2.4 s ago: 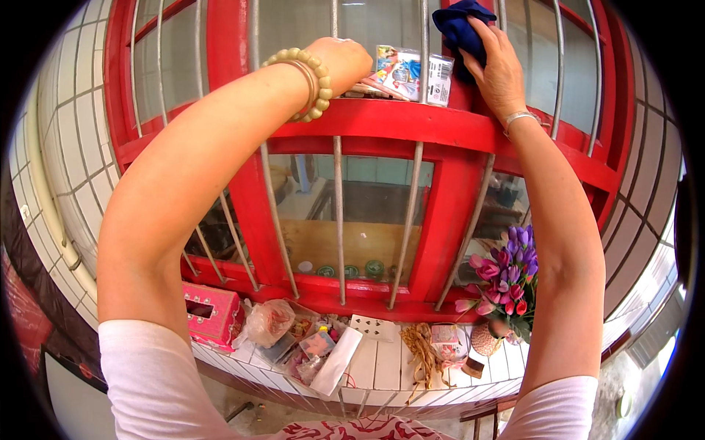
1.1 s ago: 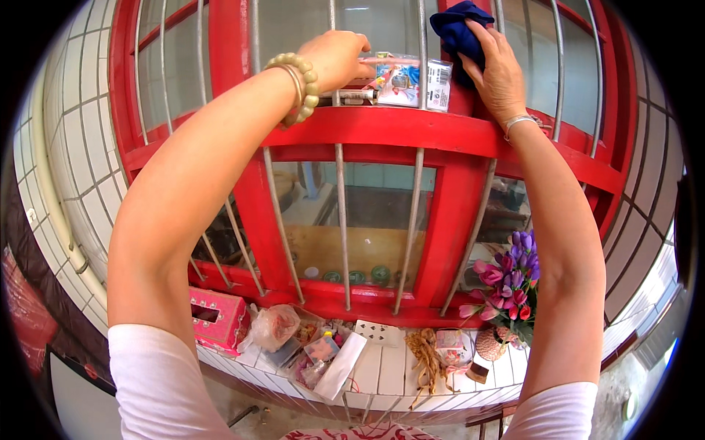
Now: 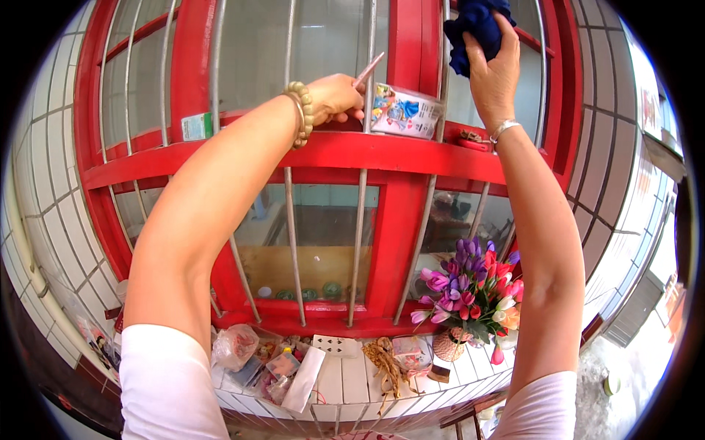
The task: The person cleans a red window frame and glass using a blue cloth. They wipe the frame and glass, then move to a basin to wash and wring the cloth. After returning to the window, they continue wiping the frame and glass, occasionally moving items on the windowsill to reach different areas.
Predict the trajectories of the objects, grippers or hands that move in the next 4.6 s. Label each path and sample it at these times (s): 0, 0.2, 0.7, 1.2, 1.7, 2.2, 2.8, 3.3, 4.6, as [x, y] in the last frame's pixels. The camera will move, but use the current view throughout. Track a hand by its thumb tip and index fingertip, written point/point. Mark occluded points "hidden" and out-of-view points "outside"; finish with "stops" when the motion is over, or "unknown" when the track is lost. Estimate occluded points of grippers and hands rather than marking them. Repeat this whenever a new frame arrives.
dark blue cloth: [474, 33] [466, 38] [504, 74] [544, 105] [525, 113] [460, 100] [442, 103] [336, 89] [347, 112]
thin pink pen: [368, 70] [373, 72] [424, 89] [437, 76] [413, 60] [305, 90] [223, 100] [294, 119] [287, 122]
colorful printed packet: [405, 112] [406, 113] [414, 116] [422, 117] [416, 110] stops
left hand: [362, 106]/[369, 101] [367, 103]/[371, 98] [404, 99]/[401, 89] [427, 97]/[415, 90] [407, 86]/[401, 90] [292, 103]/[290, 102] [202, 113]/[209, 102] [276, 117]/[281, 109] [259, 126]/[264, 119]
right hand: [465, 34]/[492, 16] [459, 44]/[482, 19] [497, 81]/[517, 53] [537, 113]/[556, 83] [520, 123]/[538, 91] [462, 116]/[474, 79] [444, 119]/[452, 81] [346, 94]/[337, 71] [347, 102]/[351, 97]

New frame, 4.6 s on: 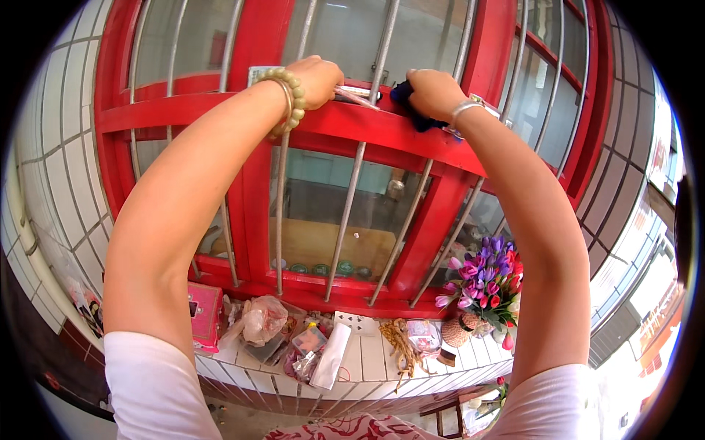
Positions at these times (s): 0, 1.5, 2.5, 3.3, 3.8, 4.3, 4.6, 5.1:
dark blue cloth: [412, 103] [309, 72] [321, 75] [420, 49] [411, 90] [401, 60] [323, 44] [320, 80]
thin pink pen: [356, 98] [353, 116] [357, 118] [352, 113] [351, 103] [354, 129] [355, 139] [345, 149]
left hand: [326, 95]/[331, 90] [334, 110]/[333, 99] [339, 109]/[341, 93] [335, 106]/[340, 89] [329, 105]/[338, 91] [329, 107]/[336, 91] [332, 119]/[337, 102] [330, 124]/[337, 103]
right hand: [416, 95]/[418, 91] [314, 62]/[310, 56] [323, 67]/[318, 57] [434, 36]/[435, 23] [427, 90]/[419, 80] [401, 34]/[401, 19] [327, 37]/[324, 22] [324, 70]/[307, 66]

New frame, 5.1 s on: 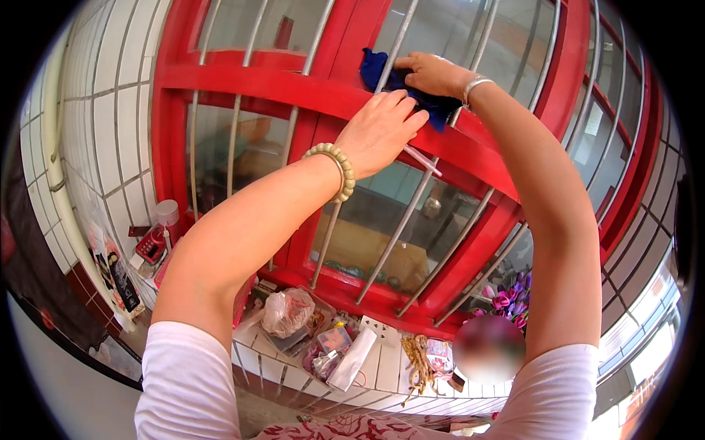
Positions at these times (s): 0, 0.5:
dark blue cloth: [403, 86] [527, 83]
thin pink pen: [421, 159] [426, 126]
left hand: [411, 132]/[423, 113] [412, 101]/[420, 94]
right hand: [410, 77]/[392, 69] [552, 52]/[546, 36]

